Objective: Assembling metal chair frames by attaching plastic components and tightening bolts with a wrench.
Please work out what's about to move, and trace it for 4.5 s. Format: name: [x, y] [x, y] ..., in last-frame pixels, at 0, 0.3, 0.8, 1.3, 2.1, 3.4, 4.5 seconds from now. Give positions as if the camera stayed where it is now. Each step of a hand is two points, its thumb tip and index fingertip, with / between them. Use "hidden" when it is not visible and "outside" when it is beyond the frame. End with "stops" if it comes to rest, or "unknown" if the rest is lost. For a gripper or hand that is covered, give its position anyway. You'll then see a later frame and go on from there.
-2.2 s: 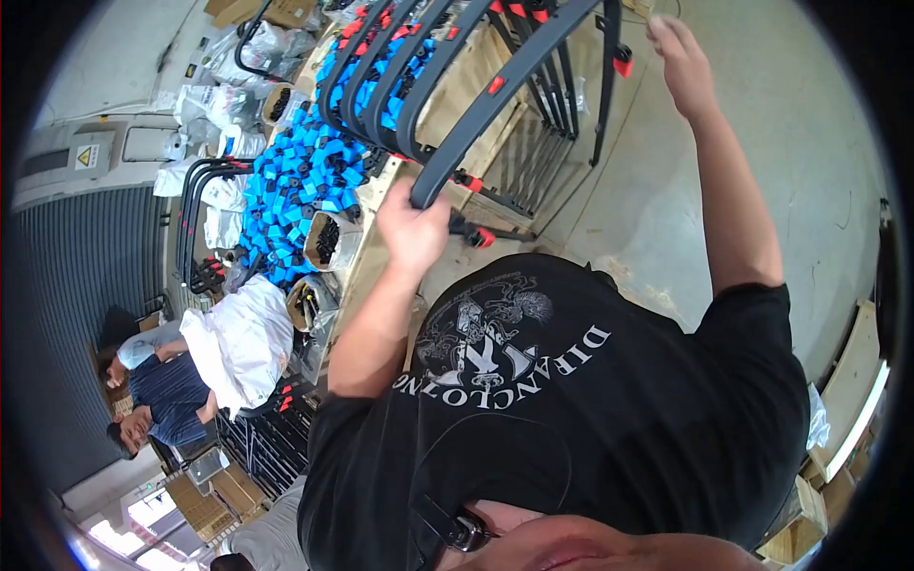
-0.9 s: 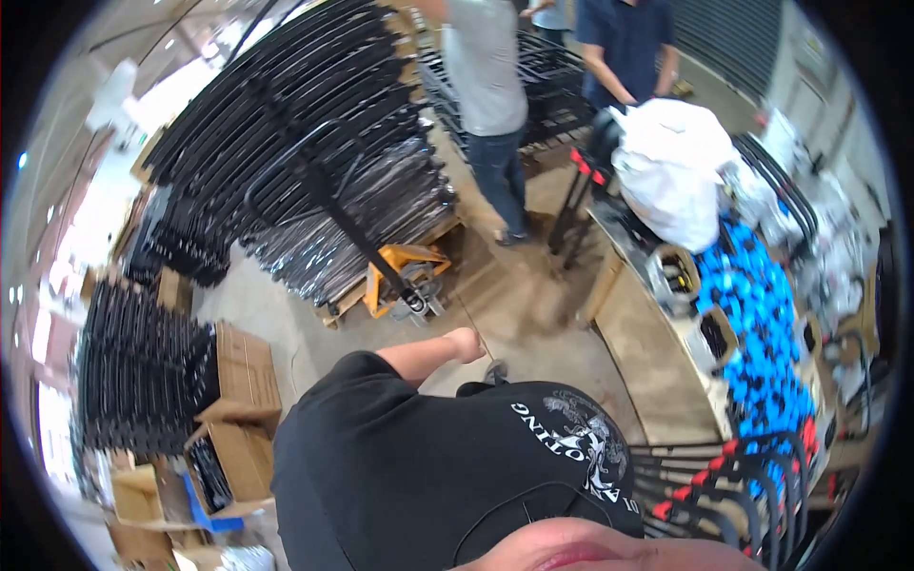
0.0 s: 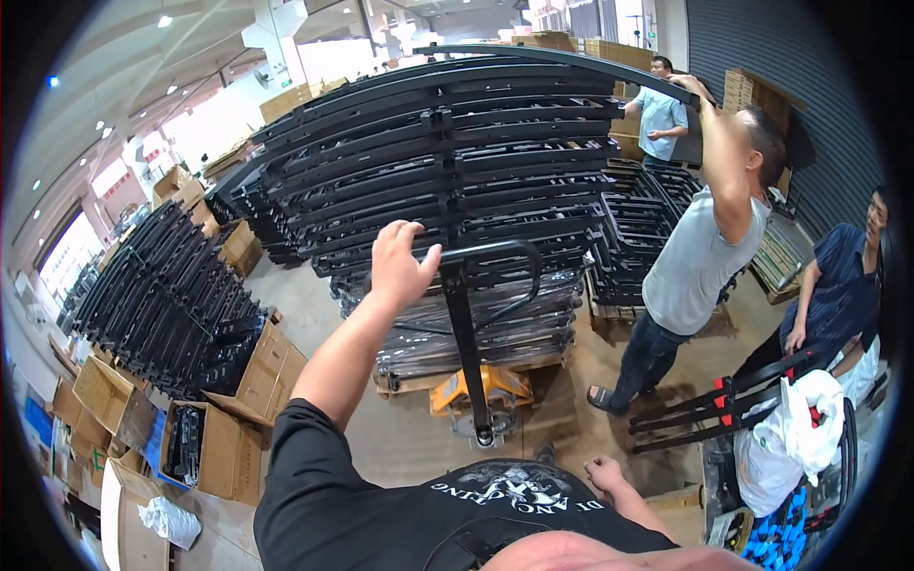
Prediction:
black U-shaped chair frame: [428, 89] [428, 89] [473, 76] [478, 57] [465, 129] [548, 308] outside
left hand: [435, 249]/[420, 229] [413, 110]/[396, 99] [417, 93]/[391, 89] [405, 78]/[379, 75] [408, 150]/[378, 144] [367, 131]/[349, 123] unknown
right hand: [586, 465]/[587, 470] [581, 366]/[581, 364] [564, 237]/[564, 234] [596, 318]/[599, 318] [637, 77]/[652, 67] [742, 450]/[726, 461] outside

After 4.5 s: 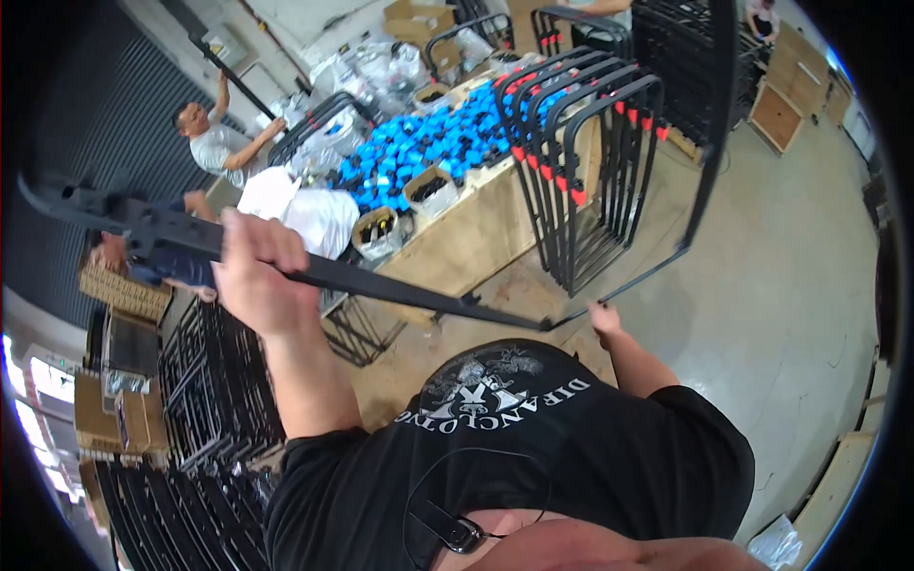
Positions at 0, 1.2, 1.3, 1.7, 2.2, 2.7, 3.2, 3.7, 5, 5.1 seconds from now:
black U-shaped chair frame: [464, 307] [401, 260] [394, 264] [383, 266] [372, 230] [359, 212] stops
left hand: [224, 213]/[252, 246] [364, 354]/[361, 358] [367, 351]/[363, 353] [365, 330]/[363, 333] [359, 308]/[355, 314] [378, 355]/[378, 362] [403, 387]/[403, 394] [379, 388]/[384, 392] [372, 244]/[368, 235] [372, 246]/[368, 240]
right hand: [591, 301]/[601, 306] [449, 217]/[449, 207] [433, 224]/[433, 213] [394, 236]/[396, 225] [375, 200]/[380, 194] [404, 206]/[400, 201] [418, 204]/[423, 202] [419, 194]/[420, 195] [459, 220]/[462, 230] [462, 222]/[465, 231]

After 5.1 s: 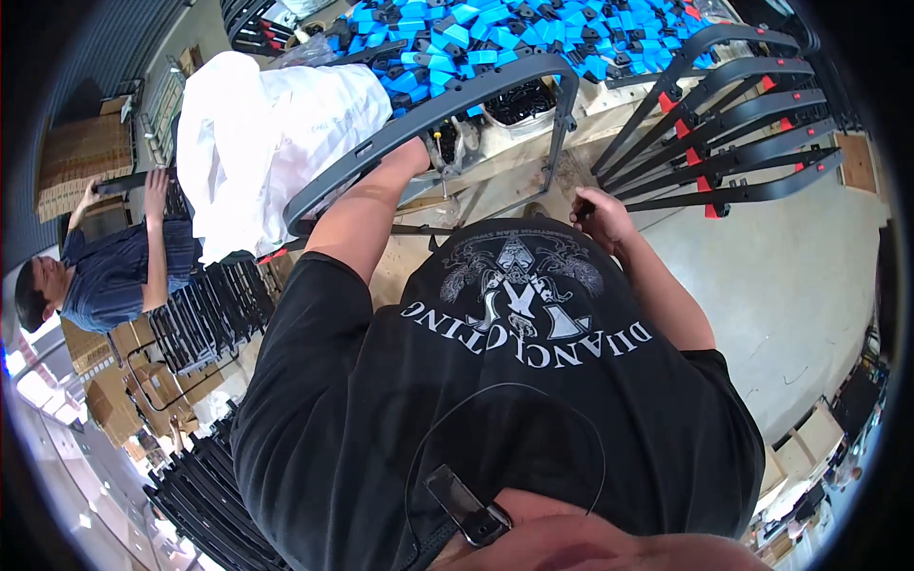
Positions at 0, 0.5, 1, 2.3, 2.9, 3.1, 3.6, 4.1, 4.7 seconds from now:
handful of black bolts and nuts: [584, 208] [575, 210] [573, 212] [516, 167] [550, 196] [554, 200] [556, 203] [532, 195] [543, 205]
left hand: [415, 147]/[408, 132] [418, 153]/[416, 146] [410, 154]/[410, 152] [476, 153]/[478, 145] [411, 111]/[413, 114] [414, 151]/[406, 149] [413, 153]/[407, 154] [400, 130]/[392, 127] [462, 102]/[452, 96]
right hand: [580, 189]/[578, 201] [569, 191]/[571, 201] [565, 194]/[568, 203] [514, 145]/[509, 163] [540, 180]/[540, 188] [544, 181]/[545, 189] [545, 184]/[546, 191] [521, 180]/[518, 186] [533, 185]/[532, 193]

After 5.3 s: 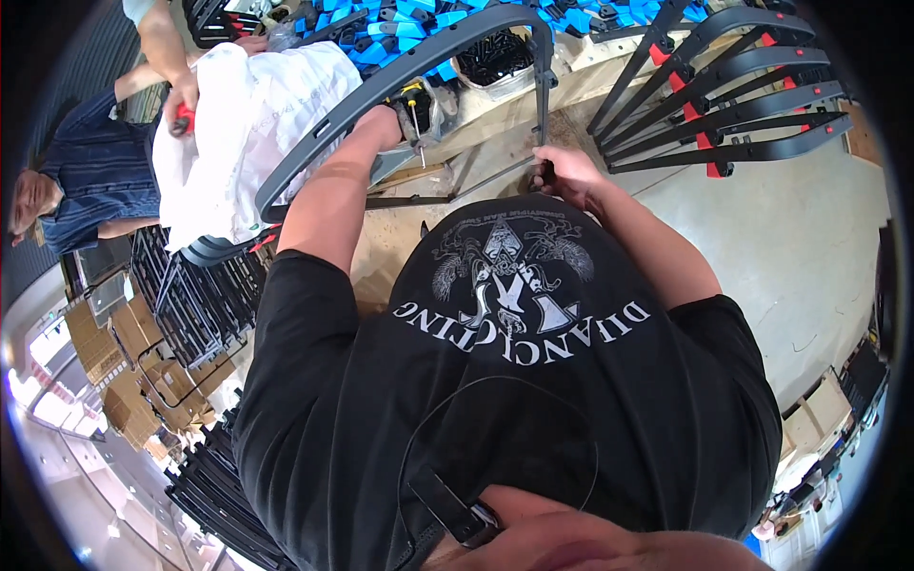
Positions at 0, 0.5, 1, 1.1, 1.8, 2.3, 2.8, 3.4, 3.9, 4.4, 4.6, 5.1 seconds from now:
handful of black bolts and nuts: [547, 171] [524, 152] [508, 160] [509, 161] [540, 168] [557, 165] [567, 139] [571, 138] [568, 140] [579, 111] [588, 109] [595, 116]
red and black plastic bracket: hidden hidden hidden hidden hidden [187, 148] [361, 171] [527, 141] [523, 142] [550, 128] [555, 125] [554, 137]
red and black plastic bracket: hidden hidden hidden hidden hidden hidden [313, 165] [508, 163] [496, 164] [529, 121] stops
left hand: [395, 131]/[391, 128] [439, 112]/[431, 108] [181, 130]/[181, 127] [187, 145]/[187, 138] [235, 101]/[229, 99] [199, 123]/[193, 128] [297, 167]/[316, 129] [529, 137]/[535, 123] [516, 138]/[528, 131] [561, 113]/[555, 116] [556, 113]/[559, 114] [572, 128]/[556, 124]
right hand: [534, 152]/[537, 161] [513, 134]/[512, 146] [503, 147]/[487, 149] [504, 154]/[486, 152] [533, 156]/[522, 154] [554, 152]/[545, 152] [562, 119]/[547, 123] [561, 116]/[547, 121] [561, 117]/[545, 119] [568, 93]/[554, 95] [575, 91]/[562, 94] [583, 95]/[575, 97]

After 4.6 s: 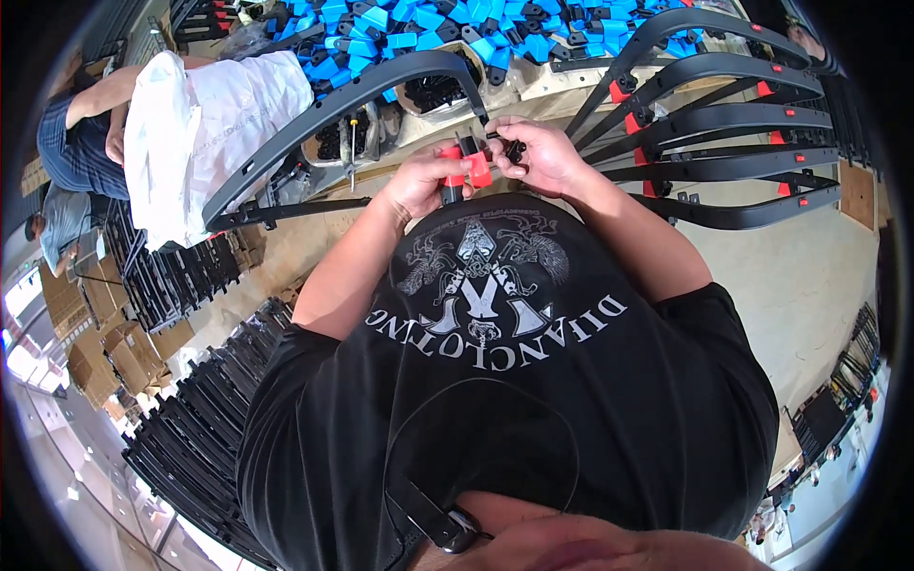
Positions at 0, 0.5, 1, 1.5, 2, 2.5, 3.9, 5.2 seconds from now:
handful of black bolts and nuts: [514, 150] [529, 153] [524, 134] [520, 127] [517, 131] hidden [504, 157] hidden
red and black plastic bracket: [476, 164] [483, 171] [494, 153] [495, 144] [493, 142] [490, 136] [484, 129] [483, 125]
red and black plastic bracket: [451, 171] [463, 158] [473, 145] [474, 149] [474, 153] [471, 153] [461, 152] [451, 126]
left hand: [473, 156]/[482, 153] [499, 165]/[488, 158] [504, 146]/[494, 142] [498, 138]/[494, 129] [498, 143]/[493, 139] [496, 143]/[494, 144] [486, 150]/[481, 136] [474, 123]/[472, 122]
right hand: [503, 130]/[490, 131] [519, 130]/[511, 131] [513, 113]/[505, 114] [509, 106]/[499, 109] [496, 103]/[507, 117] [490, 101]/[491, 117] [490, 136]/[482, 144] [487, 119]/[498, 119]

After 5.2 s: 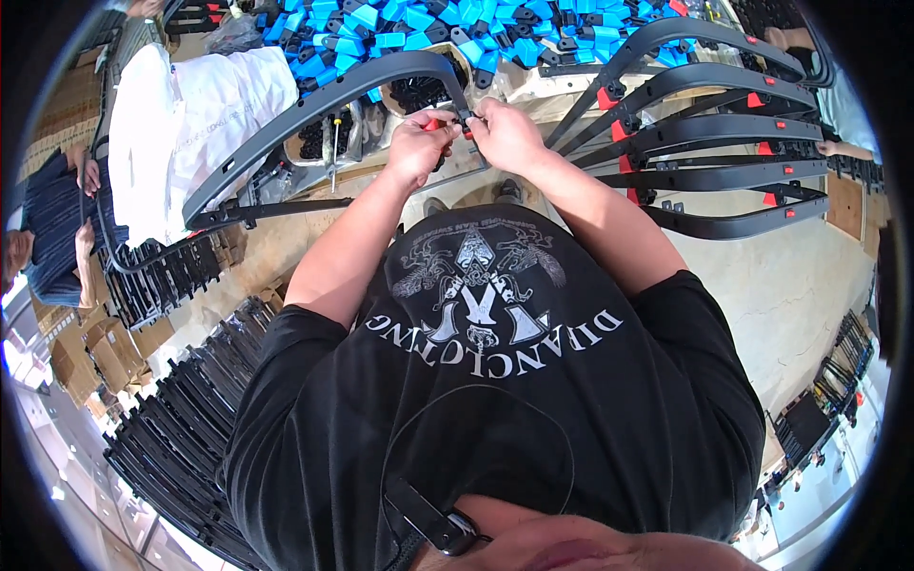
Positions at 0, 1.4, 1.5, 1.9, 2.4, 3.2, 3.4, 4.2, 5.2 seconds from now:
red and black plastic bracket: [434, 128] [445, 155] [448, 152] [449, 157] [451, 164] [341, 201] [330, 211] [281, 224] [274, 220]
left hand: [458, 126]/[456, 125] [449, 116]/[456, 131] [451, 114]/[457, 132] [451, 120]/[451, 130] [470, 176]/[466, 151] [302, 191]/[324, 186] [279, 218]/[298, 214] [248, 232]/[250, 232] [251, 216]/[257, 221]
right hand: [471, 123]/[482, 122] [470, 122]/[481, 121] [470, 121]/[482, 121] [471, 122]/[481, 121] [469, 113]/[443, 149] [359, 175]/[355, 184] [329, 185]/[318, 198] [274, 243]/[280, 226] [270, 237]/[274, 227]

